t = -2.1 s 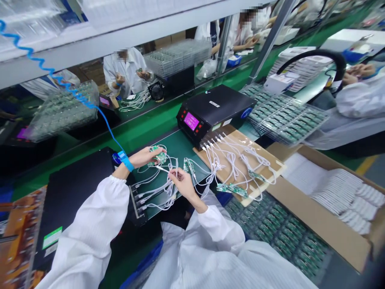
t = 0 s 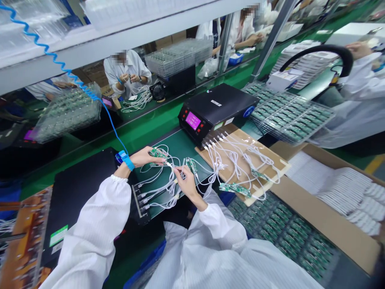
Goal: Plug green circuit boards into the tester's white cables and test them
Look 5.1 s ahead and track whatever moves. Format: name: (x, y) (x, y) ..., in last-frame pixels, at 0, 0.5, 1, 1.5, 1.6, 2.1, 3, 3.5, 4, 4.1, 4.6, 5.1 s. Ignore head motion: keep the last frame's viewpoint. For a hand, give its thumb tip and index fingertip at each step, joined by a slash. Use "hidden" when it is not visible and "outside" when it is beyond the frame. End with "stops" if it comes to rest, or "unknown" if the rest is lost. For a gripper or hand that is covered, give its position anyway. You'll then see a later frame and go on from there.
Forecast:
green circuit board: (158, 153) (161, 155) (158, 161) (156, 164) stops
white test cable: (171, 166) (173, 168) (175, 168) (156, 177) (155, 178) (155, 178) (155, 179) (162, 172) (164, 175) (164, 174) hidden hidden
left hand: (167, 162)/(168, 157) (170, 163)/(167, 163) (164, 164)/(158, 163) (157, 177)/(154, 173) (157, 178)/(155, 173) (158, 178)/(157, 175) (156, 180)/(158, 177) (155, 182)/(151, 180) (159, 195)/(158, 190) (153, 211)/(154, 204) (141, 231)/(117, 230) (194, 219)/(194, 210)
right hand: (175, 170)/(173, 171) (174, 169)/(171, 170) (181, 172)/(174, 166) (159, 182)/(155, 177) (160, 181)/(155, 177) (158, 181)/(153, 179) (158, 182)/(153, 180) (165, 174)/(161, 170) (166, 175)/(164, 175) (165, 174)/(164, 174) (164, 174)/(164, 175) (196, 204)/(194, 201)

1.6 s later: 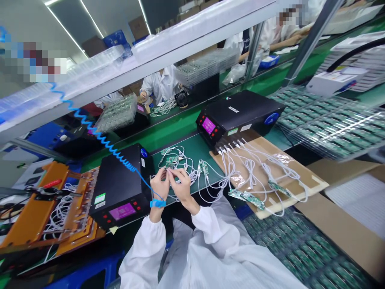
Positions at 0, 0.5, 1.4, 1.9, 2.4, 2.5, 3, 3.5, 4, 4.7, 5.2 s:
white test cable: (168, 170) (167, 170) (167, 171) (175, 167) (177, 171) (177, 171) hidden hidden hidden hidden hidden
white test cable: hidden hidden hidden hidden hidden hidden hidden (184, 220) (223, 211) hidden hidden
left hand: (169, 171)/(169, 167) (170, 171)/(170, 169) (168, 172)/(170, 170) (167, 174)/(165, 173) (169, 186)/(169, 181) (163, 197)/(164, 191) (151, 209)/(135, 204) (194, 210)/(197, 204) (193, 195)/(192, 192) (197, 184)/(197, 183) (193, 177)/(193, 177)
right hand: (171, 173)/(167, 169) (169, 172)/(166, 170) (169, 173)/(165, 171) (177, 170)/(174, 166) (178, 171)/(177, 172) (178, 170)/(177, 171) (178, 171)/(177, 172) (200, 200)/(201, 199) (229, 200)/(226, 196) (200, 161)/(203, 161) (198, 155)/(198, 155)

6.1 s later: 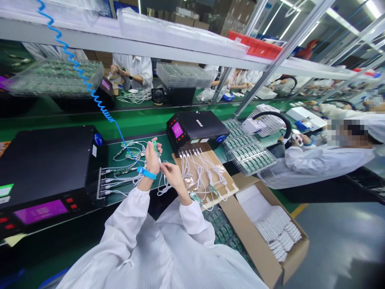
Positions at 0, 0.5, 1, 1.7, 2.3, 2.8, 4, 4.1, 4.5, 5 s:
green circuit board: (156, 148) (159, 174) (159, 169) (193, 184) (185, 176) (178, 176) (188, 187) (187, 188) (187, 189) (190, 192)
green circuit board: hidden hidden (184, 192) (197, 186) (188, 179) (183, 179) (189, 187) (189, 188) hidden hidden
white test cable: (161, 163) (162, 148) (163, 160) stops
left hand: (149, 138)/(156, 138) (165, 167)/(165, 171) (165, 166)/(162, 164) (195, 183)/(198, 178) (184, 172)/(183, 169) (177, 173)/(176, 170) (196, 189)/(195, 183) (194, 195)/(194, 184) (190, 194)/(193, 185) (194, 195)/(197, 190)
right hand: (159, 165)/(157, 167) (157, 147)/(159, 150) (183, 194)/(182, 191) (197, 181)/(197, 189) (191, 186)/(188, 188) (190, 186)/(186, 187) (194, 197)/(196, 195) (194, 197)/(196, 195) (200, 197)/(200, 195) (212, 194)/(210, 191)

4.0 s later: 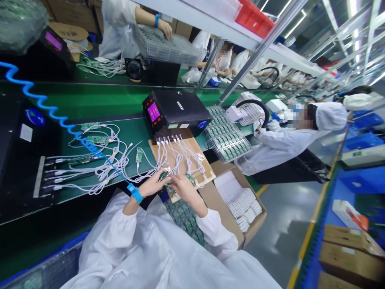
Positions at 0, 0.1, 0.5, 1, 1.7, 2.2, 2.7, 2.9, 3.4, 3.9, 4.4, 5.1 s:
green circuit board: (162, 176) (163, 177) (164, 178) (166, 181) (169, 182) (161, 172) (176, 178) (174, 173) (163, 169) (172, 170) (184, 169) (179, 164)
green circuit board: (164, 176) (165, 177) hidden hidden hidden hidden hidden hidden hidden (172, 170) hidden hidden
green circuit board: (173, 188) (173, 188) (173, 188) (173, 188) (173, 188) (168, 177) (179, 179) (177, 177) (171, 174) (173, 171) (184, 169) (179, 164)
green circuit board: (190, 178) (190, 178) (190, 178) (190, 178) (190, 178) (190, 178) (190, 178) (190, 178) (190, 178) (191, 179) (188, 169) (185, 167)
left hand: (171, 178)/(171, 171) (170, 184)/(170, 172) (166, 183)/(170, 174) (169, 184)/(174, 179) (166, 183)/(177, 178) (158, 176)/(167, 170) (182, 178)/(184, 174) (178, 172)/(179, 169) (168, 165)/(168, 164) (168, 158)/(172, 160) (189, 168)/(187, 163) (183, 160)/(182, 157)
right hand: (170, 186)/(172, 184) (170, 186)/(172, 184) (176, 186)/(177, 184) (187, 182)/(186, 180) (188, 184)/(184, 181) (168, 186)/(165, 184) (183, 175)/(183, 181) (186, 175)/(184, 184) (175, 186)/(171, 187) (185, 184)/(183, 176) (191, 170)/(189, 171) unknown

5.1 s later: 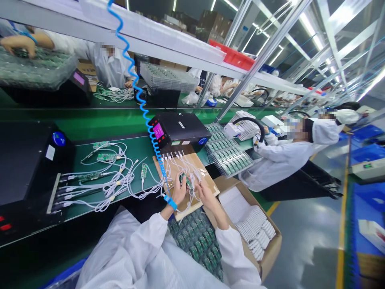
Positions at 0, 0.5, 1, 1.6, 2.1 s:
green circuit board: (182, 179) (178, 177) (183, 189) (173, 241) (171, 239)
green circuit board: hidden hidden (183, 189) (173, 241) (171, 239)
green circuit board: (182, 179) (179, 177) (184, 189) (174, 241) (172, 239)
green circuit board: (188, 182) (179, 178) (183, 189) (175, 241) (174, 239)
left hand: (186, 176)/(185, 172) (181, 172)/(179, 169) (185, 177)/(185, 175) (178, 246)/(181, 228) (180, 244)/(180, 231)

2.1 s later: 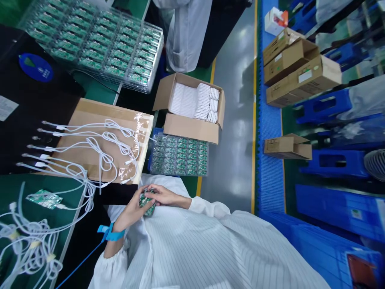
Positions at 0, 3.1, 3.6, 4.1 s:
left hand: (155, 199)/(151, 186) (129, 201)/(129, 193) stops

